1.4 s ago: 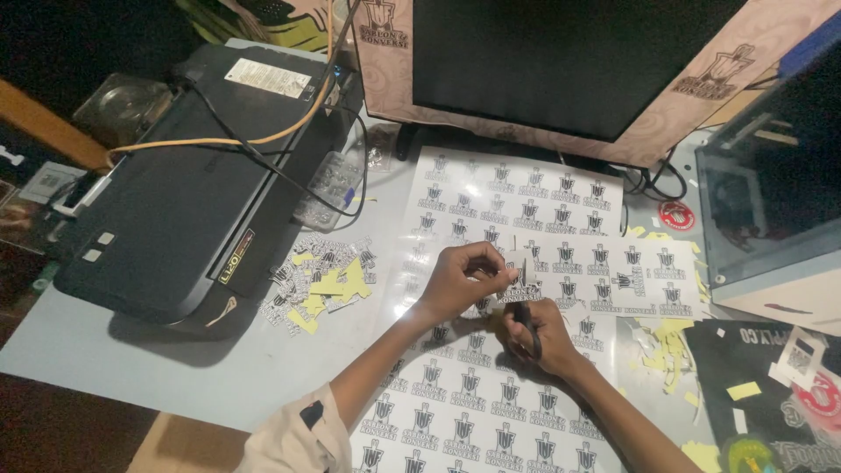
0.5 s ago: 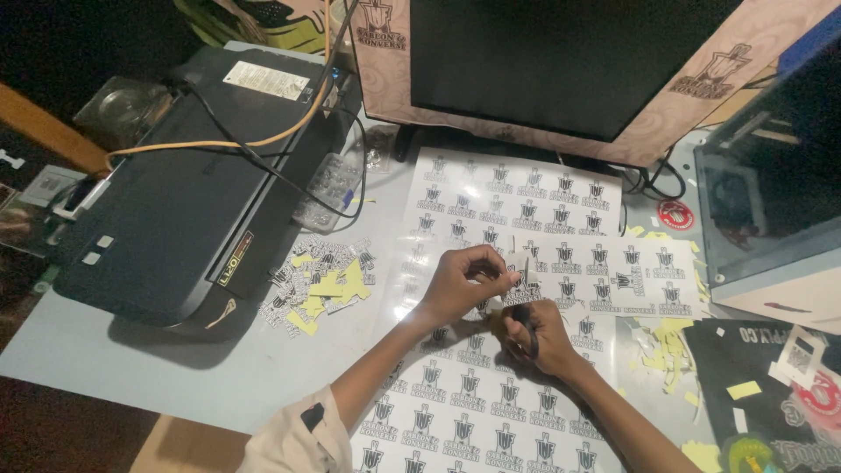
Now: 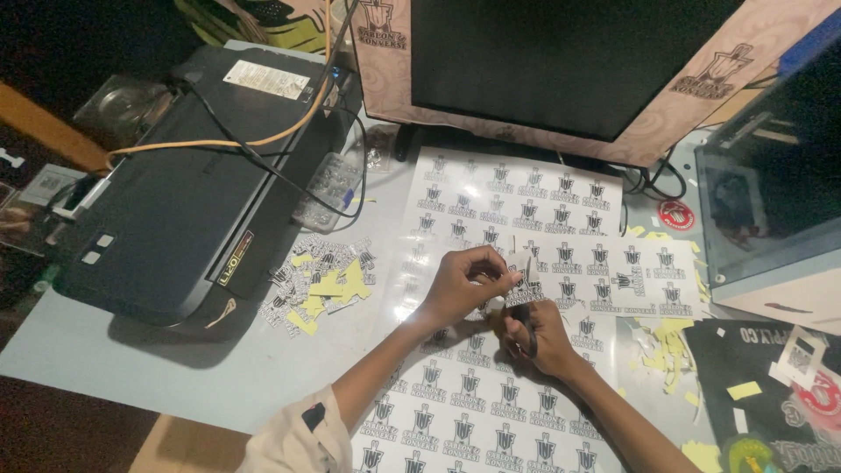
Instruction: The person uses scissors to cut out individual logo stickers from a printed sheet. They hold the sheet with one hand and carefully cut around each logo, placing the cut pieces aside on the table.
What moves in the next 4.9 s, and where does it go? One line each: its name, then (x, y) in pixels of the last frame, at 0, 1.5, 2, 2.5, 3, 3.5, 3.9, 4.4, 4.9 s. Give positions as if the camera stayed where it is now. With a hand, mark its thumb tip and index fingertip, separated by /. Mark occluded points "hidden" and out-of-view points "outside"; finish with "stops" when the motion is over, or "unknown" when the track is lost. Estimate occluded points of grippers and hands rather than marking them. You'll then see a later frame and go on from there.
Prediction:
black-handled scissors: (527, 310) (527, 308) (529, 308) (527, 308) (546, 288) (557, 283) (539, 291) (521, 312) (522, 313)
small logo sticker: (522, 285) (515, 291) (514, 292) (511, 293) (492, 264) (511, 281) (493, 264) (499, 266) (504, 271)
left hand: (518, 278)/(506, 279) (512, 286)/(509, 281) (513, 284)/(510, 280) (511, 285)/(508, 279) (510, 268)/(508, 261) (512, 280)/(513, 271) (504, 263)/(504, 255) (510, 278)/(505, 261) (512, 283)/(503, 254)
right hand: (497, 318)/(511, 349) (506, 320)/(514, 353) (506, 314)/(509, 344) (499, 315)/(509, 343) (526, 289)/(518, 314) (527, 280)/(519, 286) (518, 296)/(498, 309) (493, 332)/(489, 341) (495, 330)/(495, 343)

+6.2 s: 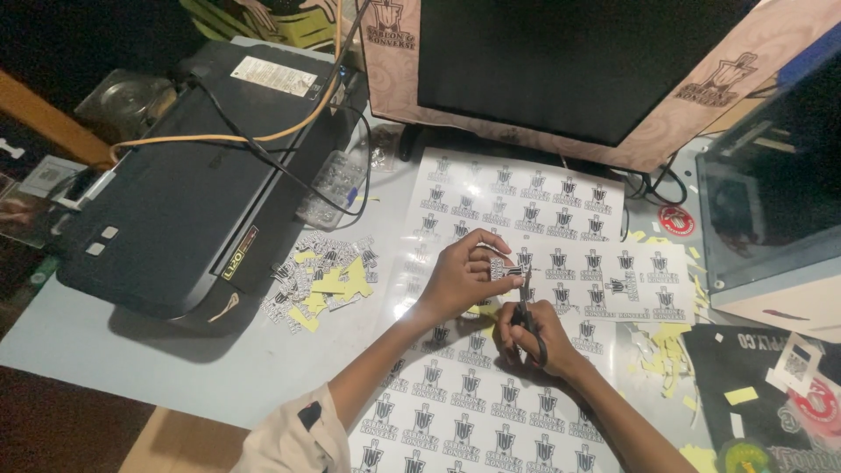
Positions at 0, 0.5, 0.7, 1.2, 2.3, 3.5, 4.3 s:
small logo sticker: (507, 271) (508, 270) (507, 270) (507, 268) (506, 266) (512, 279) (515, 296)
left hand: (517, 282)/(507, 252) (516, 283)/(505, 252) (515, 283)/(506, 252) (516, 281)/(503, 251) (516, 278)/(504, 248) (512, 285)/(512, 255) (515, 289)/(516, 275)

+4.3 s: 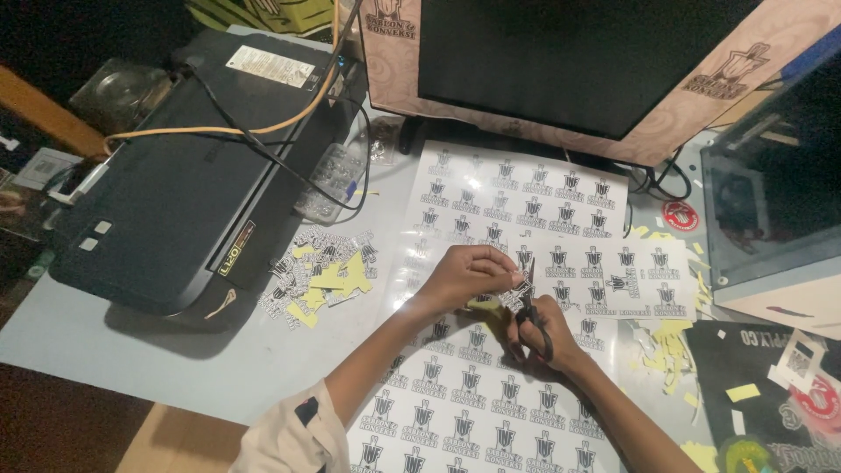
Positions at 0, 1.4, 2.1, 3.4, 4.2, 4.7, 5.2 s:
small logo sticker: (516, 292) (525, 291) (525, 287) (513, 264) (510, 262) (509, 273) (509, 275)
left hand: (517, 284)/(518, 270) (519, 282)/(507, 271) (519, 278)/(507, 270) (506, 264)/(501, 244) (504, 271)/(496, 244) (513, 272)/(502, 249) (514, 271)/(502, 250)
right hand: (514, 329)/(505, 345) (518, 321)/(510, 346) (506, 314)/(509, 343) (514, 304)/(505, 335) (516, 316)/(501, 336) stops

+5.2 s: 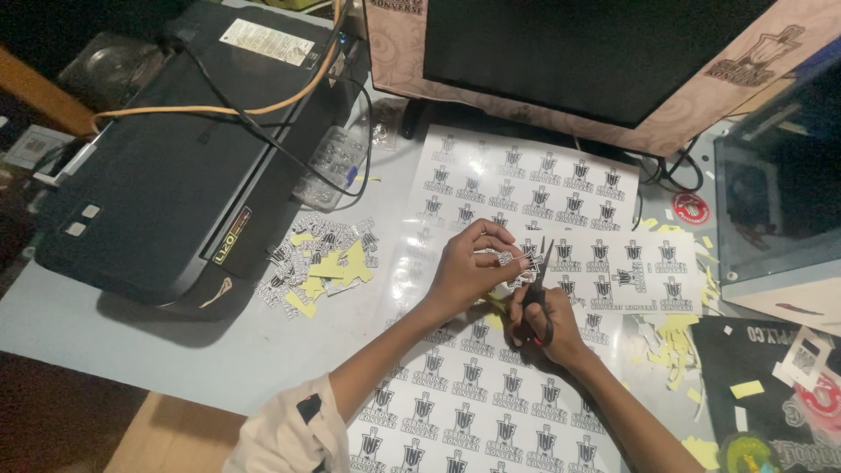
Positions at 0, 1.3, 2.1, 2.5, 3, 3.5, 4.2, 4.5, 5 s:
black-handled scissors: (537, 289) (526, 302) (524, 303) (522, 304) (544, 290) (559, 277) (540, 290) (536, 275) (536, 276)
small logo sticker: (516, 268) (502, 269) (496, 268) (494, 267) (493, 258) (505, 280) (358, 240) hidden hidden
left hand: (521, 264)/(509, 242) (511, 275)/(504, 238) (503, 280)/(502, 238) (500, 281)/(498, 237) (504, 274)/(496, 231) (514, 281)/(516, 273) (373, 237)/(384, 237) (387, 270)/(325, 221) (370, 273)/(321, 235)
right hand: (526, 306)/(506, 323) (507, 326)/(510, 341) (509, 329)/(510, 345) (505, 325)/(513, 344) (520, 302)/(510, 322) (525, 278)/(518, 284) (510, 292)/(505, 309) (504, 279)/(502, 296) (503, 281)/(501, 301)

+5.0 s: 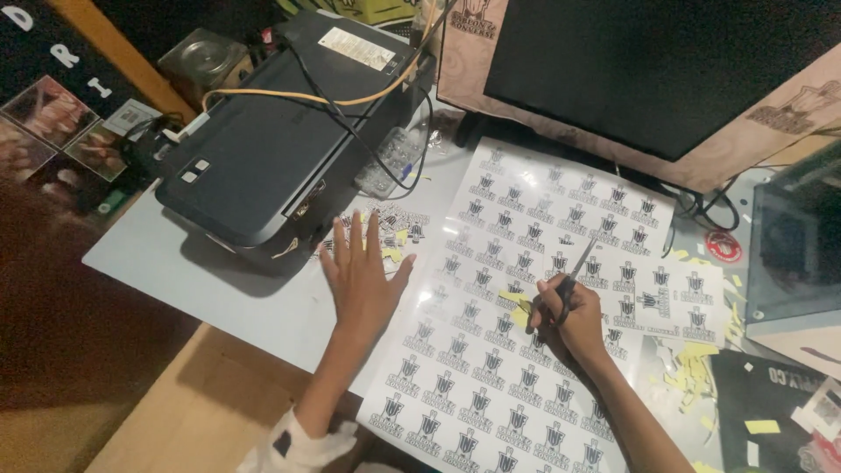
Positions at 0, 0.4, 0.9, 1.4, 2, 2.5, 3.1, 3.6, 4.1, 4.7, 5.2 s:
black-handled scissors: (568, 284) (569, 287) (571, 288) (572, 289) (635, 281) (724, 300) (670, 304) (613, 310) (611, 327) (602, 326) (609, 311)
strip of printed logo stickers: (636, 293) (636, 293) (636, 293) (636, 293) (636, 293) (636, 293) (604, 265) (609, 270) stops
left hand: (413, 257)/(373, 217) (412, 288)/(359, 251) (411, 247)/(368, 204) (429, 245)/(404, 204) (413, 237)/(401, 208) (558, 314)/(554, 258) (521, 258)/(529, 235) (523, 257)/(528, 238) (549, 287)/(556, 285) (551, 296)/(558, 291) (553, 292)/(561, 288)
right hand: (535, 284)/(530, 303) (537, 288)/(532, 308) (540, 292)/(533, 308) (539, 290)/(534, 309) (599, 269)/(590, 281) (712, 278)/(734, 289) (633, 298)/(663, 282) (583, 332)/(612, 312) (595, 353)/(615, 320) (587, 350)/(607, 320) (601, 342)/(607, 318)

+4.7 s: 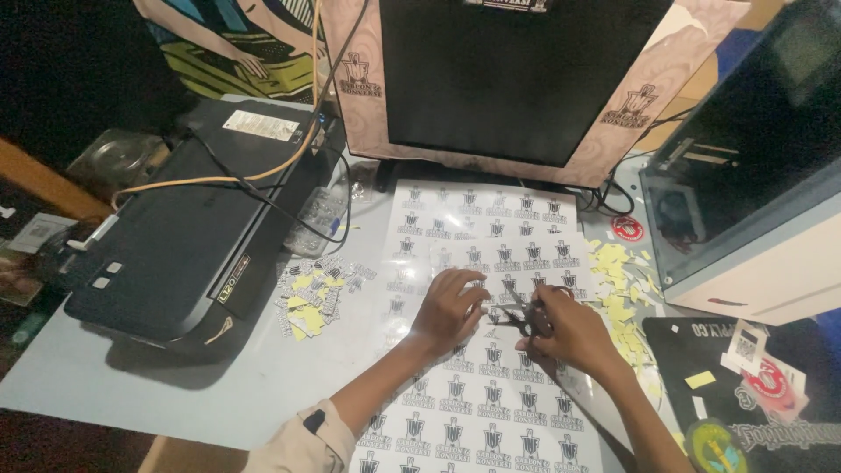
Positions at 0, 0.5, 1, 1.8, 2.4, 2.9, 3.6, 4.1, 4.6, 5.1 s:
black-handled scissors: (530, 321) (534, 306) (542, 304) (520, 315) (525, 317) (560, 303) (509, 350) stops
small logo sticker: (503, 319) (503, 319) (496, 314) (476, 279) (489, 300) (512, 307) (490, 292) (487, 300) (483, 299) (479, 291)
left hand: (480, 306)/(484, 300) (481, 301)/(487, 297) (492, 312)/(484, 283) (479, 293)/(473, 257) (489, 294)/(492, 282) (492, 312)/(495, 292) (490, 302)/(489, 279) (497, 314)/(494, 293) stops
right hand: (522, 347)/(532, 315) (535, 336)/(534, 312) (503, 309)/(523, 306) (498, 327)/(482, 305) (494, 331)/(489, 322) (533, 302)/(523, 301) (492, 371)/(486, 379) (493, 368)/(491, 379) (499, 376)/(487, 383) (500, 374)/(488, 381)

